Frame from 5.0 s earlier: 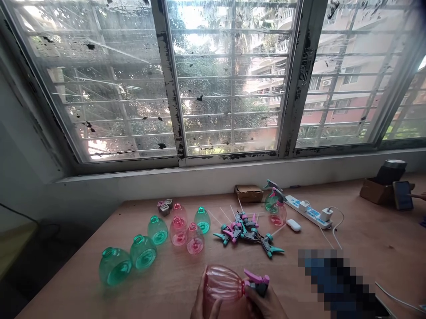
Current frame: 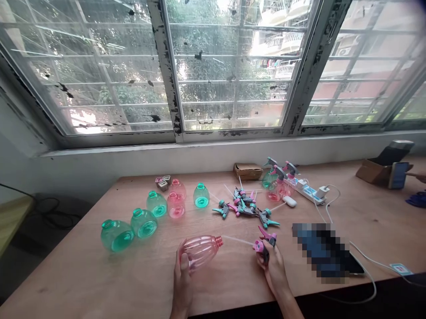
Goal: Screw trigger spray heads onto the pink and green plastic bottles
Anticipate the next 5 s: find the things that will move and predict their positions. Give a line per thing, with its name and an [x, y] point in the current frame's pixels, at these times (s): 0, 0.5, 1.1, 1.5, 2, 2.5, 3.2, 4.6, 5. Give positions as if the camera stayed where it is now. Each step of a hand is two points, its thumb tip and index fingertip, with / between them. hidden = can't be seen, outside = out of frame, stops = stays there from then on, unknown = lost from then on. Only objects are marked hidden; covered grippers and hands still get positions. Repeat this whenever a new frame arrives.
pink plastic bottle: [200, 251] [200, 250] [221, 259] [222, 257] [221, 257] [223, 254] [222, 256] [227, 250] [227, 251]
pink and grey trigger spray head: [264, 245] [266, 248] [261, 257] [259, 257] [256, 257] [258, 254] [257, 256] [262, 251] [262, 251]
left hand: [182, 253]/[186, 241] [182, 252]/[186, 239] [208, 262]/[203, 241] [220, 274]/[205, 240] [221, 274]/[206, 241] [221, 271]/[207, 241] [220, 272]/[207, 241] stops
right hand: [263, 240]/[261, 240] [265, 242]/[262, 240] [248, 261]/[246, 250] [245, 261]/[244, 252] [244, 261]/[243, 253] [246, 258]/[246, 255] [245, 259]/[245, 253] [249, 251]/[247, 254] [248, 251]/[247, 254]

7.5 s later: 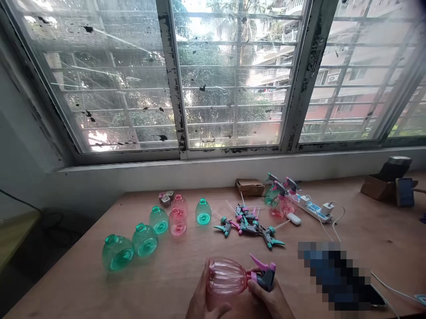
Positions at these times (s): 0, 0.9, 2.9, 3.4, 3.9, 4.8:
pink plastic bottle: [227, 277] [226, 277] [237, 264] [237, 265] [233, 272] [223, 276]
pink and grey trigger spray head: [265, 277] [264, 276] [275, 275] [276, 276] [272, 277] [260, 275]
right hand: [250, 281]/[249, 276] [250, 279]/[249, 274] [260, 272]/[259, 270] [259, 272]/[259, 269] [256, 275]/[257, 273] [246, 277]/[247, 278]

